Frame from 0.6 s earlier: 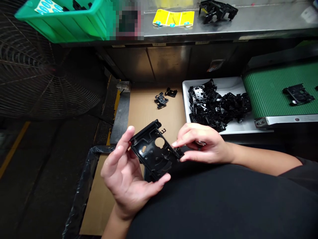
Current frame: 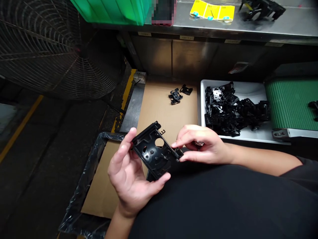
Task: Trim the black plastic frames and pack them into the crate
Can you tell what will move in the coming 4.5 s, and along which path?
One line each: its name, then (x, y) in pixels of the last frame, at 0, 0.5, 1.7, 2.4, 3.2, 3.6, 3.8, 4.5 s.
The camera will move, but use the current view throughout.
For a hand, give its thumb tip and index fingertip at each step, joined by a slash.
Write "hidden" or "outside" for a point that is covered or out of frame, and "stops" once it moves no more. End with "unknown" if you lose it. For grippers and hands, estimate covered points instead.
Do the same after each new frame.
black plastic frame: (155, 151) (128, 153) (116, 146) (118, 144) stops
black plastic frame: (175, 95) (175, 95) (175, 97) (173, 118) (208, 120) (205, 127) (203, 127) (202, 128)
small trimming knife: (199, 144) (153, 162) (178, 101) (194, 126) (240, 128) (251, 120) (243, 129) hidden
left hand: (170, 173)/(125, 145) (135, 158)/(140, 145) (119, 145)/(116, 145) (170, 123)/(169, 113) (218, 131)/(194, 104) (216, 135)/(192, 106) (217, 137)/(194, 106) (219, 139)/(192, 107)
right hand: (181, 162)/(173, 149) (148, 167)/(136, 161) (172, 101)/(177, 96) (182, 116)/(184, 119) (231, 115)/(221, 111) (246, 119)/(237, 120) (236, 132)/(231, 132) (231, 135)/(225, 137)

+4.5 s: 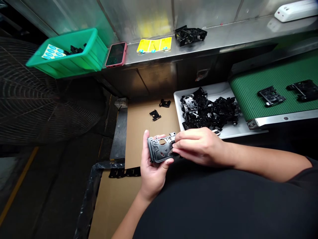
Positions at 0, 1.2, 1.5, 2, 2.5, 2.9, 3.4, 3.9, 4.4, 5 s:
black plastic frame: (162, 148) (162, 154) (161, 156) (164, 147) (169, 145) (169, 148) (169, 150) (165, 159) (164, 156) (162, 154)
small trimming knife: hidden (191, 139) (188, 136) (194, 145) (193, 140) (193, 142) (194, 150) (198, 159) (198, 155) (198, 152)
left hand: (172, 157)/(146, 132) (173, 176)/(146, 138) (172, 179)/(146, 142) (165, 162)/(154, 137) (159, 145)/(169, 146) (158, 148)/(167, 154) (161, 162)/(164, 143) (169, 185)/(147, 145) (169, 191)/(151, 165) (173, 190)/(137, 155)
right hand: (177, 152)/(178, 153) (176, 161)/(177, 142) (175, 156)/(165, 134) (176, 161)/(174, 150) (176, 150)/(179, 145) (175, 153)/(178, 148) (177, 165)/(176, 154) (183, 176)/(175, 164) (180, 173)/(175, 160) (181, 171)/(175, 158)

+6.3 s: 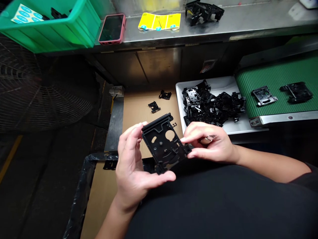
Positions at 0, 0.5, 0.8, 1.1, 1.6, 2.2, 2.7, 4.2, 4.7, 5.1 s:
black plastic frame: (164, 143) (157, 147) (150, 155) (136, 165) (117, 183) (115, 186) (114, 183) (128, 162) (130, 167) (129, 166)
small trimming knife: (208, 139) (203, 140) (197, 144) (182, 151) (165, 165) (161, 172) (161, 171) (171, 152) (176, 157) (172, 156)
left hand: (177, 177)/(140, 125) (169, 184)/(130, 131) (163, 188)/(122, 139) (153, 198)/(106, 153) (137, 218)/(86, 171) (135, 217)/(86, 172) (132, 213)/(88, 169) (142, 191)/(105, 148) (145, 194)/(104, 154) (144, 189)/(104, 154)
right hand: (188, 159)/(182, 144) (183, 164)/(178, 148) (177, 169)/(172, 154) (164, 178)/(157, 164) (148, 196)/(138, 181) (143, 204)/(135, 185) (142, 199)/(134, 184) (152, 176)/(148, 162) (157, 180)/(151, 167) (152, 178)/(148, 165)

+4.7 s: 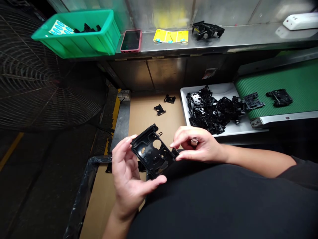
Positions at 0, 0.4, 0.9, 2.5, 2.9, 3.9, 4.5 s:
black plastic frame: (153, 151) (151, 152) (136, 156) (108, 129) (113, 126) (89, 177) (104, 171)
small trimming knife: (194, 141) (189, 143) (157, 160) (174, 141) (172, 141) (168, 137) (166, 138)
left hand: (166, 177)/(130, 140) (163, 174)/(129, 140) (140, 156)/(129, 148) (118, 135)/(103, 119) (122, 132)/(108, 115) (95, 174)/(82, 177) (107, 168)/(102, 168)
right hand: (178, 162)/(172, 150) (172, 162)/(168, 151) (151, 171)/(144, 165) (157, 135)/(158, 137) (156, 135)/(158, 136) (157, 135)/(162, 139) (157, 135)/(163, 140)

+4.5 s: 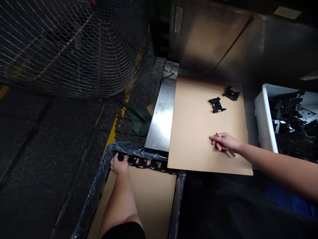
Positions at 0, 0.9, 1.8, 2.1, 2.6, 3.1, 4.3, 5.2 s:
black plastic frame: (217, 105) (217, 105) (237, 145) (269, 156) (308, 166) outside outside outside
small trimming knife: (225, 145) (223, 142) outside outside hidden hidden hidden hidden
left hand: (125, 154)/(119, 153) (146, 157)/(129, 153) outside/(301, 163) outside unknown
right hand: (210, 137)/(215, 145) (211, 135)/(214, 139) outside outside unknown

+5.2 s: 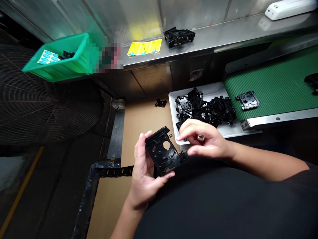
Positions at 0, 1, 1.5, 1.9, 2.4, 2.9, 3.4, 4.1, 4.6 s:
black plastic frame: (164, 152) (163, 140) (154, 153) (140, 152) (134, 146) (132, 147) (129, 162) (130, 167) (134, 164)
small trimming knife: (201, 137) (190, 134) (183, 144) (165, 140) (148, 140) (147, 141) (156, 145) (157, 152) (154, 149)
left hand: (175, 172)/(143, 135) (160, 150)/(156, 130) (163, 171)/(137, 139) (157, 168)/(117, 146) (147, 157)/(118, 152) (147, 158)/(116, 152) (150, 175)/(102, 159) (152, 185)/(104, 161) (153, 176)/(108, 163)
right hand: (186, 159)/(178, 142) (172, 148)/(175, 140) (171, 163)/(166, 152) (149, 156)/(145, 136) (136, 160)/(131, 137) (134, 160)/(129, 138) (140, 165)/(136, 152) (140, 172)/(146, 164) (139, 170)/(142, 160)

